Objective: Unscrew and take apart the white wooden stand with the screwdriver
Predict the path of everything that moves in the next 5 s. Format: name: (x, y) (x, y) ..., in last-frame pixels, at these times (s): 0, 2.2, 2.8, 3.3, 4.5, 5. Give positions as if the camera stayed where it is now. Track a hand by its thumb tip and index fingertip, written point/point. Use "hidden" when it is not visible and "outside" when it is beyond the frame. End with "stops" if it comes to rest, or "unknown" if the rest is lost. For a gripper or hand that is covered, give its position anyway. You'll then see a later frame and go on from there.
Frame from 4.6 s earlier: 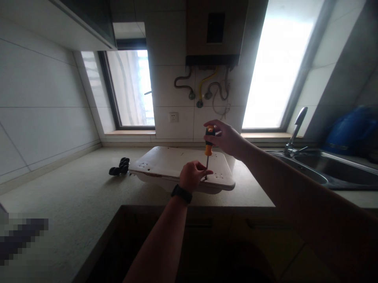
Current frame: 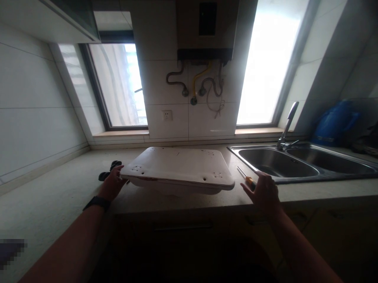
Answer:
white rectangular wooden board: (178, 165) (183, 154) (182, 160) hidden hidden hidden
white scalloped wooden rail: (177, 189) (195, 171) (200, 174) (194, 180) (188, 222) (152, 210)
left hand: (128, 176)/(123, 166) (170, 181)/(166, 179) (202, 183)/(200, 169) (198, 191)/(196, 174) (182, 212)/(187, 205) (148, 202)/(159, 200)
right hand: (243, 182)/(252, 173) (233, 150)/(234, 146) (235, 154)/(233, 150) unknown

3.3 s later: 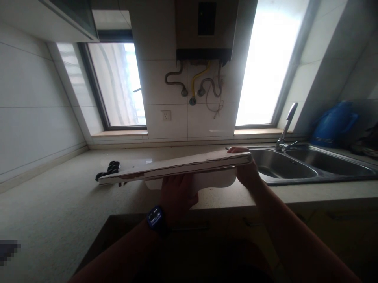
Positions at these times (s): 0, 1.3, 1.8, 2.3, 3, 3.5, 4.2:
white rectangular wooden board: hidden hidden hidden (196, 148) (204, 150) stops
white scalloped wooden rail: (192, 181) (184, 223) (149, 211) (133, 196) (137, 193) (130, 185) (106, 191)
white scalloped wooden rail: hidden hidden hidden (191, 166) (195, 173) (197, 176) (197, 176)
left hand: (195, 192)/(193, 175) (178, 214)/(183, 207) (144, 203)/(156, 201) (129, 193)/(143, 192) (133, 190)/(146, 189) (127, 185)/(139, 182) (102, 190)/(119, 189)

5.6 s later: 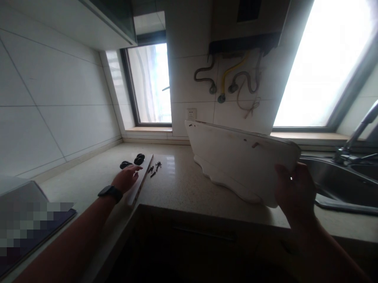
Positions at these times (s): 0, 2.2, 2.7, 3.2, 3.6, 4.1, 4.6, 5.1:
white rectangular wooden board: (237, 157) (208, 178) (215, 177) (212, 179) stops
white scalloped wooden rail: (227, 183) (214, 199) (216, 199) (218, 197) (216, 197) stops
left hand: (138, 173)/(143, 170) (176, 171)/(169, 181) (190, 172)/(187, 176) (192, 194)/(191, 192) (186, 192)/(184, 188) (178, 183)/(179, 187) (183, 196)/(180, 192) (183, 195)/(179, 192)

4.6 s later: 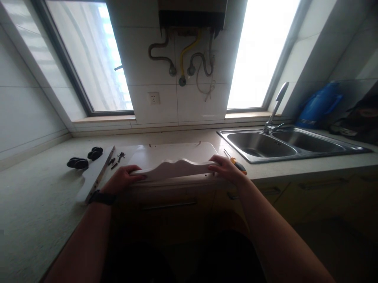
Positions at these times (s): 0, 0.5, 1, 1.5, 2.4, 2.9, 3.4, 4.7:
white scalloped wooden rail: (175, 169) (175, 170) (174, 171) (174, 171) (174, 171) (174, 171) (174, 168) (185, 163)
left hand: (145, 178)/(143, 175) (144, 177)/(142, 175) (135, 179)/(136, 174) (133, 177)/(136, 173) (133, 176)/(136, 171) (135, 179)/(136, 174) (133, 172)/(135, 169) (158, 180)/(158, 158)
right hand: (208, 168)/(209, 167) (208, 171)/(210, 168) (208, 170)/(211, 170) (207, 171)/(211, 169) (208, 172)/(211, 169) (208, 171)/(212, 169) (208, 170)/(212, 168) (222, 154)/(213, 154)

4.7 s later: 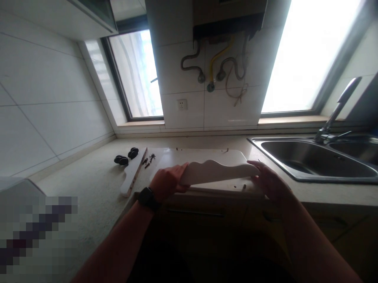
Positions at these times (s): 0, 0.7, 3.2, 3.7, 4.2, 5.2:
white rectangular wooden board: (200, 163) (200, 163) (197, 163) (194, 158) (194, 148) (199, 137)
white scalloped wooden rail: (214, 171) (136, 169) hidden hidden (137, 169) (136, 170)
left hand: (187, 185)/(188, 164) (136, 170)/(124, 175) unknown
right hand: (259, 166)/(246, 165) (254, 169)/(246, 165) (219, 186)/(221, 182) (201, 181)/(205, 178) (200, 162)/(207, 162) (199, 117)/(214, 122)

